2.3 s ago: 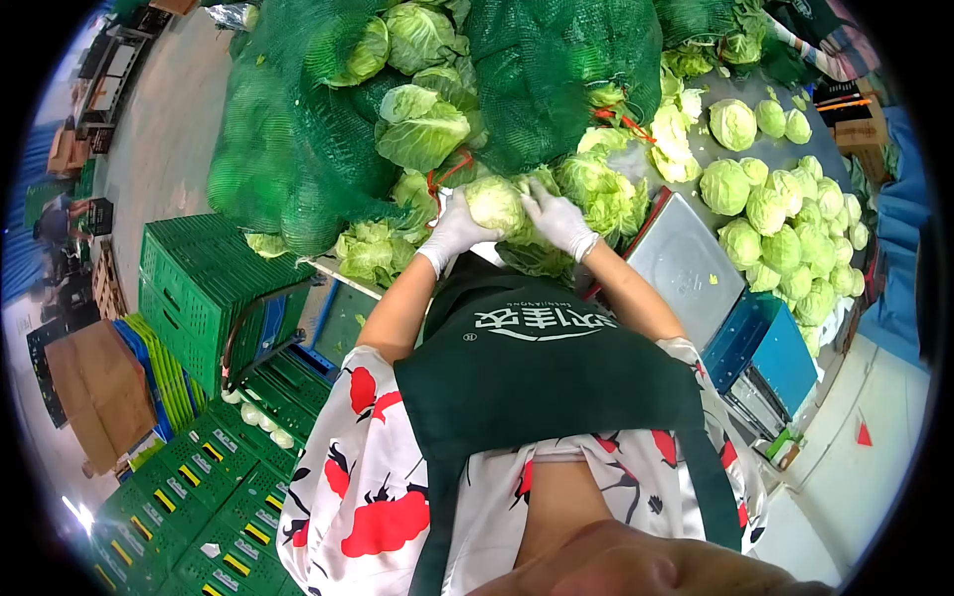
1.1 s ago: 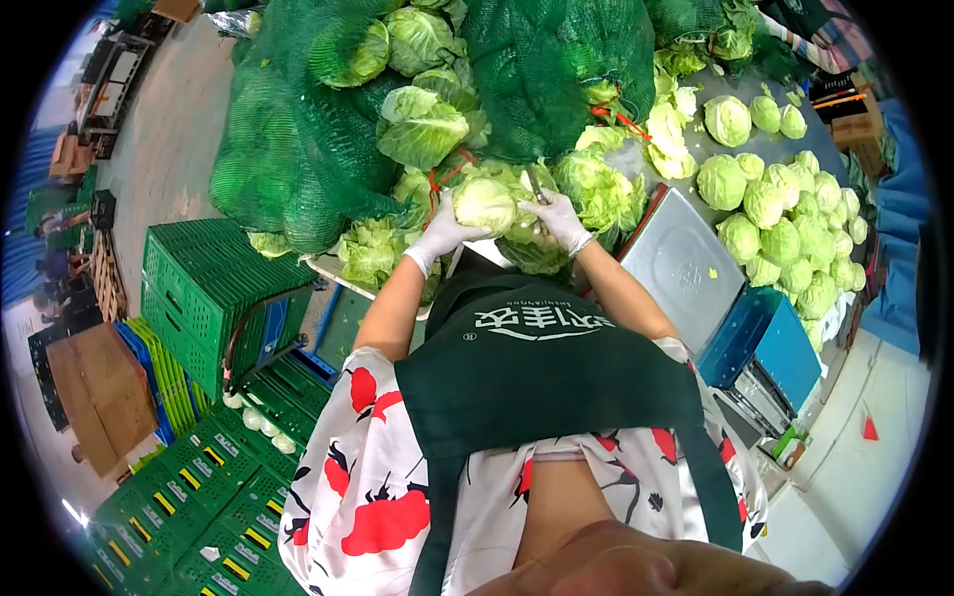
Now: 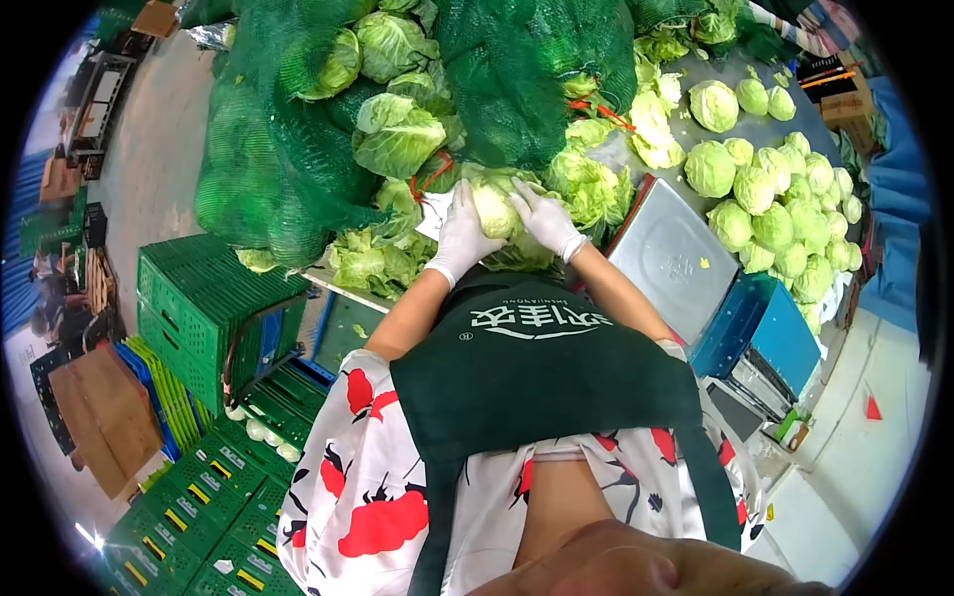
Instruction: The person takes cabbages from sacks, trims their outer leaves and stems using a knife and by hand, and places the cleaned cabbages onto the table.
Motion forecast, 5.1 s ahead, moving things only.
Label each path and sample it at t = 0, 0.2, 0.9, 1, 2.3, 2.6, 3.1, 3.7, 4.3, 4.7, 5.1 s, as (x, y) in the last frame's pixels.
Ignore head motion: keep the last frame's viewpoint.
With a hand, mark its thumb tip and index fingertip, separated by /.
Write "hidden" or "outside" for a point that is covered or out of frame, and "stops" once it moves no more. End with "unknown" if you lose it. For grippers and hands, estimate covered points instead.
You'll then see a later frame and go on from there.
pale green cabbage: (493, 210) (496, 208) (493, 206) (485, 212) (465, 202) (469, 209) (437, 198) (480, 183) (480, 203) (484, 215) (453, 216)
knife with wooden handle: hidden hidden hidden hidden (535, 200) (511, 180) (573, 145) (547, 145) (529, 150) (513, 168) (556, 153)
left hand: (500, 242)/(462, 180) (499, 244)/(460, 181) (494, 245)/(455, 186) (489, 250)/(447, 193) (472, 198)/(445, 195) (483, 220)/(446, 196) (386, 198)/(450, 180) (421, 178)/(495, 176) (479, 216)/(459, 177) (467, 222)/(464, 188) (405, 192)/(449, 177)
right hand: (513, 198)/(517, 183) (518, 194)/(521, 178) (513, 163)/(519, 156) (507, 168)/(521, 153) (512, 192)/(513, 195) (496, 191)/(511, 197) (558, 174)/(569, 174) (517, 198)/(527, 155) (514, 204)/(529, 168) (518, 221)/(518, 179) (563, 177)/(579, 150)

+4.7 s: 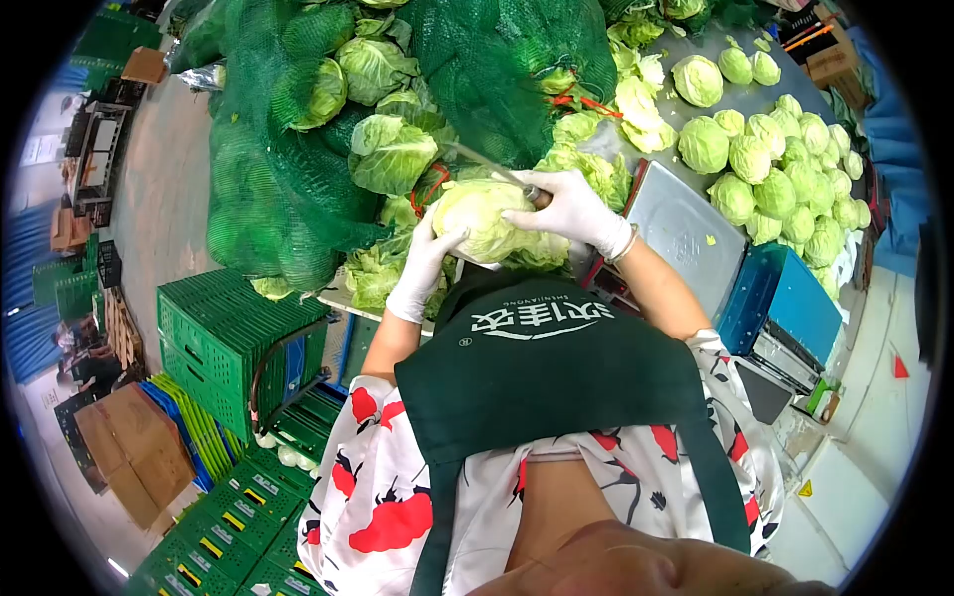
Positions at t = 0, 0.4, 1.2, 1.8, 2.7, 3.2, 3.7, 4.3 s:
pale green cabbage: (479, 219) (451, 222) (603, 178) (606, 181) (685, 186) (677, 182) (820, 196) (859, 222)
knife with wooden handle: (499, 170) (542, 150) (653, 158) (640, 158) (642, 164) (621, 212) (750, 228) hidden
left hand: (464, 228)/(458, 195) (401, 206)/(443, 188) (562, 221)/(559, 167) (550, 219)/(554, 166) (569, 200)/(540, 123) (598, 243)/(519, 109) (611, 195)/(609, 120) (585, 167)/(592, 110)
right hand: (510, 219)/(507, 180) (552, 172)/(564, 143) (623, 193)/(621, 173) (622, 188)/(626, 172) (615, 210)/(616, 185) (606, 208)/(591, 172) (783, 198)/(766, 181) (843, 209)/(841, 231)

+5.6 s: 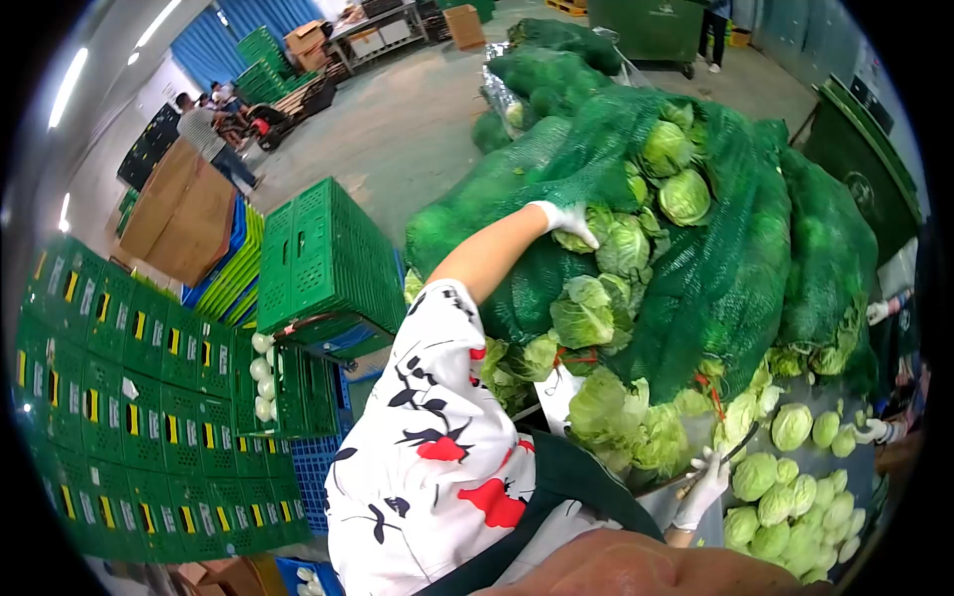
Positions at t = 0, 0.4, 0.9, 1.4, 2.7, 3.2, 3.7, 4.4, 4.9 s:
pale green cabbage: (583, 228) (590, 254) (586, 414) (610, 401) (586, 395) (582, 399) (588, 395) (577, 393) (593, 388)
knife with wooden handle: (678, 477) (652, 489) (631, 423) (623, 446) (617, 416) (628, 414) hidden hidden (632, 429)
left hand: (597, 247)/(592, 204) (595, 279)/(590, 229) (586, 403)/(580, 401) (613, 412)/(591, 380) (591, 389)/(574, 390) (584, 399)/(574, 386) (588, 414)/(565, 366) (567, 407)/(570, 358) (589, 406)/(573, 361)
right hand: (717, 454)/(720, 445) (691, 458)/(690, 449) (619, 438)/(629, 426) (616, 446)/(622, 448) (615, 417)/(617, 414) (624, 418)/(621, 415) (616, 421)/(633, 410) (633, 409)/(637, 404) (625, 427)/(640, 418)

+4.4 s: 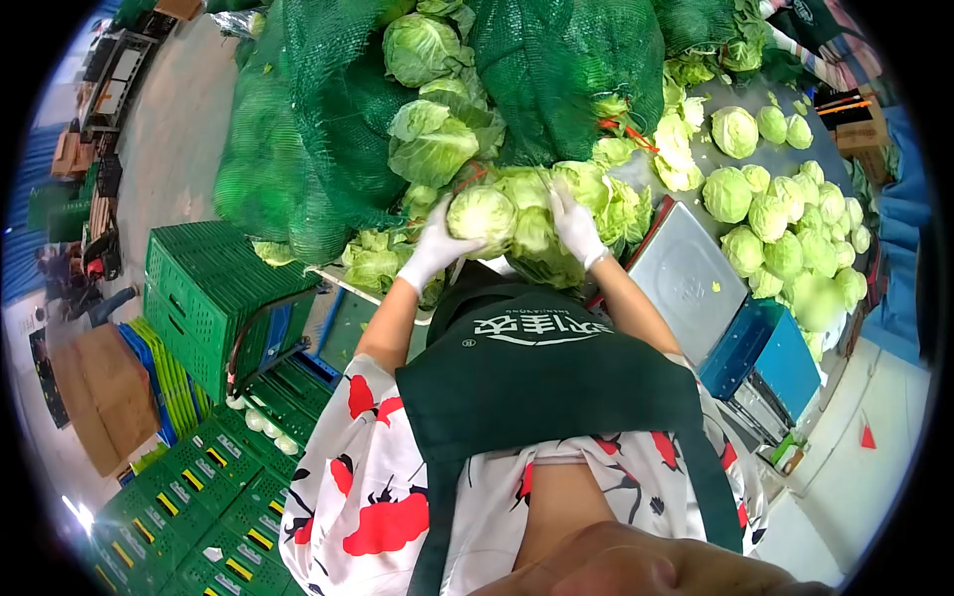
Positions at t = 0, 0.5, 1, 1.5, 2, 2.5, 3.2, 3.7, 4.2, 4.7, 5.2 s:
pale green cabbage: (481, 219) (494, 202) (485, 202) (489, 212) (494, 205) (474, 222) (478, 231) (500, 201) (499, 204) (470, 227) (466, 216)
knife with wooden handle: hidden (565, 217) hidden hidden hidden hidden hidden hidden hidden (536, 179) (512, 194)
left hand: (481, 240)/(448, 191) (503, 222)/(455, 190) (505, 223)/(458, 188) (497, 238)/(451, 194) (499, 234)/(460, 189) (473, 257)/(442, 207) (483, 233)/(476, 234) (508, 225)/(459, 179) (505, 231)/(462, 181) (471, 263)/(436, 211) (459, 238)/(442, 213)
right hand: (552, 197)/(553, 188) (556, 221)/(566, 200) (513, 207)/(518, 181) (517, 208)/(520, 176) (506, 174)/(508, 160) (487, 215)/(519, 182) (525, 225)/(533, 212) (537, 207)/(542, 185) (528, 163)/(532, 147) (522, 198)/(552, 171) (506, 220)/(514, 187)

